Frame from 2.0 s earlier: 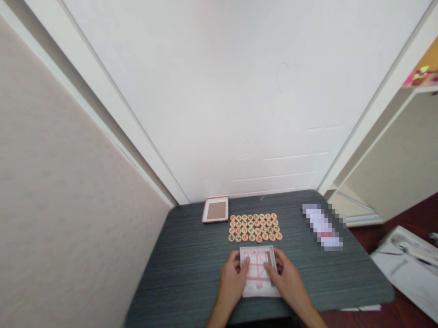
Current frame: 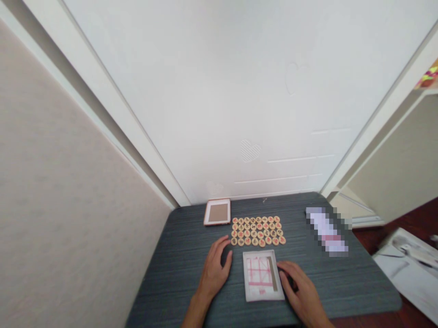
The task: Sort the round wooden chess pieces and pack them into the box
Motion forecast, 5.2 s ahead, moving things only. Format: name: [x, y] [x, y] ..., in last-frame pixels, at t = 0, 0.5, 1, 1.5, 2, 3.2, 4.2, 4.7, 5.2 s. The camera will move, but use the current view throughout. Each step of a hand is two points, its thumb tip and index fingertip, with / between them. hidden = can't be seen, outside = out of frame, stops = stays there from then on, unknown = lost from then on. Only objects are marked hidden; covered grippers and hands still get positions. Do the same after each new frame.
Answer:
round wooden chess piece: [253, 220] [253, 220] [253, 220] [253, 220] [253, 220] [253, 220] [253, 217] [250, 210] [251, 212]
left hand: [229, 253]/[231, 242] [239, 247]/[238, 237] [239, 247]/[236, 236] [246, 244]/[245, 229] [241, 246]/[239, 234] [231, 246]/[230, 240] [253, 221]/[254, 217] [254, 212]/[254, 211] [251, 216]/[255, 209]
right hand: [283, 277]/[277, 268] [282, 273]/[275, 263] [284, 249]/[286, 232] [272, 246]/[274, 223] [265, 250]/[265, 224] [292, 245]/[290, 234] [274, 265]/[277, 270] stops

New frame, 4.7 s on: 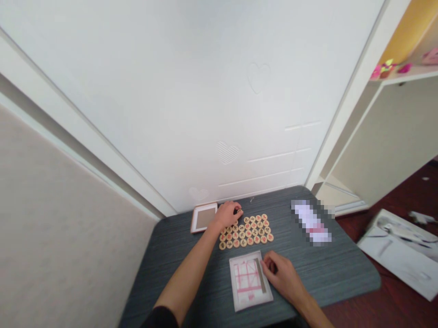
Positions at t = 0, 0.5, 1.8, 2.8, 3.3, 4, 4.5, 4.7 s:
round wooden chess piece: [237, 211] [237, 214] [243, 269] [240, 269] [238, 266] stops
left hand: [242, 214]/[241, 212] [237, 218]/[241, 211] [244, 275]/[243, 262] [232, 280]/[232, 263] stops
right hand: [263, 264]/[265, 270] [263, 264]/[264, 268] [264, 264]/[264, 265] [245, 274]/[238, 272] [245, 274]/[235, 273] [241, 271]/[238, 273] stops

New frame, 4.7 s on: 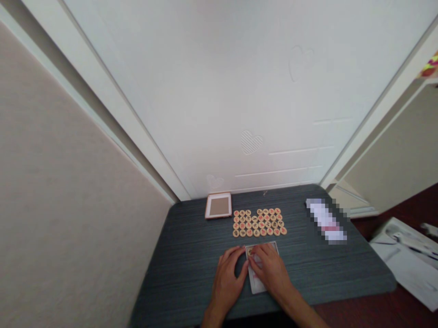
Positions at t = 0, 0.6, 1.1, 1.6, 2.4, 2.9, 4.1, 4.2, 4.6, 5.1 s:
left hand: [245, 263]/[246, 250] [245, 264]/[246, 251] [245, 264]/[246, 250] [244, 263]/[247, 250] [245, 263]/[246, 251] [244, 264]/[247, 250] [245, 262]/[248, 250] [246, 262]/[248, 250] [246, 261]/[249, 251] [256, 217]/[256, 216]
right hand: [253, 257]/[252, 257] [255, 259]/[250, 257] [255, 259]/[249, 256] [255, 259]/[249, 255] [253, 257]/[250, 256] [254, 257]/[251, 257] [282, 251]/[278, 247] [281, 251]/[278, 247] [283, 250]/[279, 245] [285, 250]/[280, 246]

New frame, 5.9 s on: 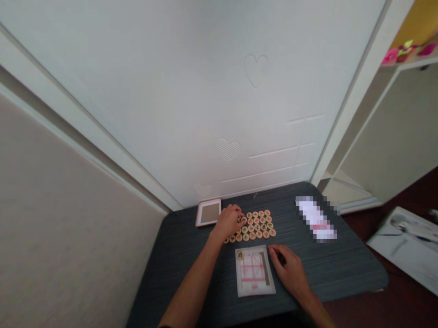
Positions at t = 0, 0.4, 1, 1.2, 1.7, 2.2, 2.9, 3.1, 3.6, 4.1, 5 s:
round wooden chess piece: [244, 220] [243, 218] [244, 242] [244, 244] [246, 246] [247, 247] [258, 253] [256, 255] [252, 255] [248, 255] [245, 254]
left hand: [245, 222]/[245, 219] [245, 222]/[246, 219] [245, 248]/[246, 239] [244, 251]/[245, 241] [246, 251]/[244, 246] [247, 248]/[246, 247] [257, 256]/[259, 253] [251, 256]/[252, 252] [241, 262]/[243, 251] stops
right hand: [273, 252]/[269, 250] [273, 252]/[268, 250] [272, 252]/[268, 250] [272, 252]/[268, 250] [272, 252]/[268, 250] [272, 253]/[268, 249] [261, 260]/[258, 251] [260, 259]/[256, 253] [254, 259]/[250, 254] [251, 258]/[246, 256] [251, 258]/[245, 258]

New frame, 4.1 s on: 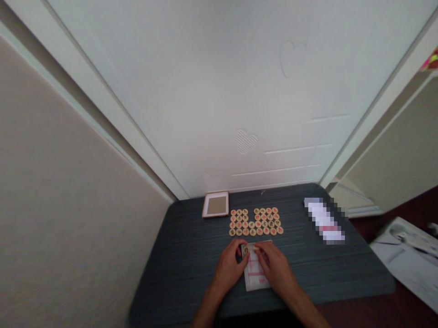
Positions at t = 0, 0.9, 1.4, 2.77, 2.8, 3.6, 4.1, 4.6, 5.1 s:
right hand: [259, 252]/[254, 249] [258, 252]/[252, 252] [257, 254]/[251, 253] [264, 255]/[257, 250] [266, 255]/[258, 250] [275, 251]/[271, 245] stops

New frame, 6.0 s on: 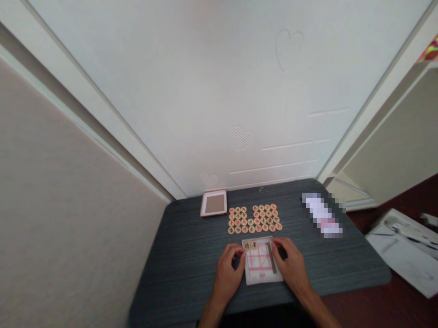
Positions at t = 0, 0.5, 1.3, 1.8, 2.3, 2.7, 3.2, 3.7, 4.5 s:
round wooden chess piece: [270, 220] [270, 220] [270, 220] [270, 220] [270, 220] [270, 220] [271, 221] [279, 226] [285, 238]
right hand: [275, 247]/[272, 243] [274, 246]/[272, 242] [272, 223]/[270, 224] [271, 223]/[271, 225] [270, 222]/[271, 224] [271, 222]/[272, 222] [270, 221]/[271, 222] [277, 228]/[277, 226] [285, 243]/[284, 240]

